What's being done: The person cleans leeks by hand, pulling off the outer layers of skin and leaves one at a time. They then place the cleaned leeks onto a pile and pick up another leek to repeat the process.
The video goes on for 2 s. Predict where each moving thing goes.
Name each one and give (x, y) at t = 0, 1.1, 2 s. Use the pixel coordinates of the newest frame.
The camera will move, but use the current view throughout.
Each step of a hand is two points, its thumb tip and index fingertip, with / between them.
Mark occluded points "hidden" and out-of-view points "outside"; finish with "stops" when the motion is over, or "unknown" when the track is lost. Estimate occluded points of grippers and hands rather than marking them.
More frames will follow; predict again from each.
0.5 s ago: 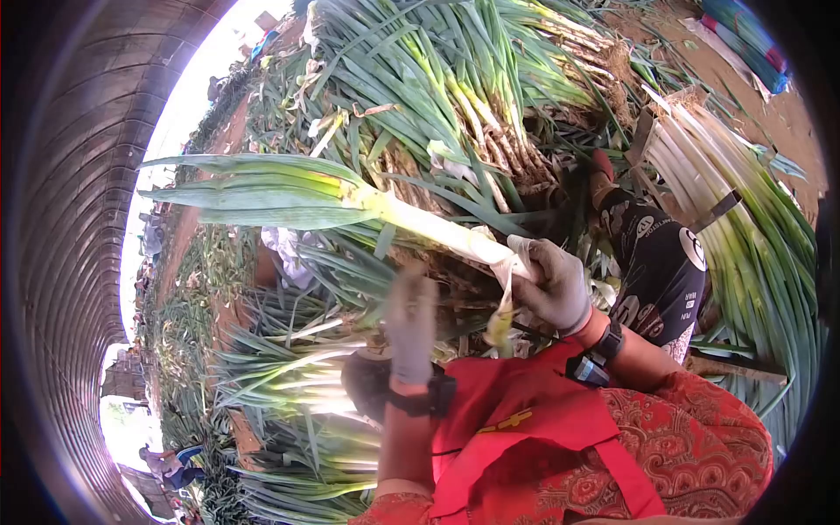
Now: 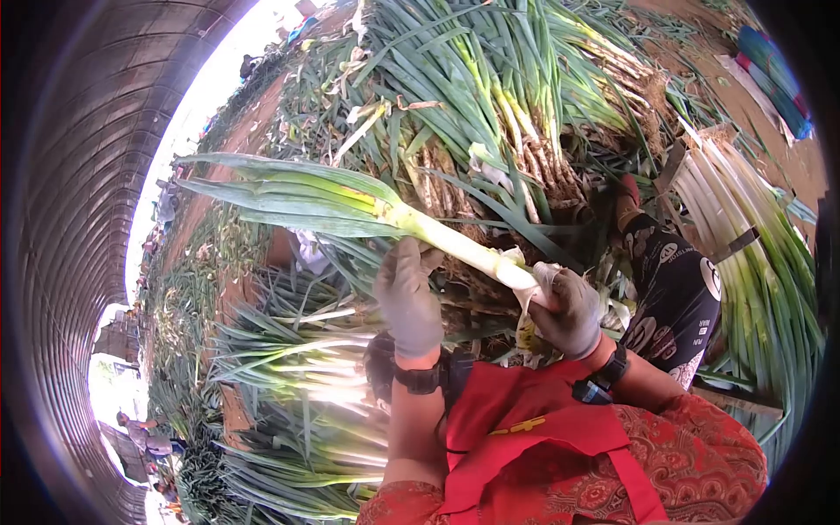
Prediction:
leek with green leaves and white stalk: (394, 215) (444, 271) (450, 290)
left hand: (404, 244)/(415, 240) (467, 292)/(471, 280) (464, 313)/(478, 298)
right hand: (531, 301)/(544, 275) (463, 258)/(465, 251) (531, 288)/(522, 282)

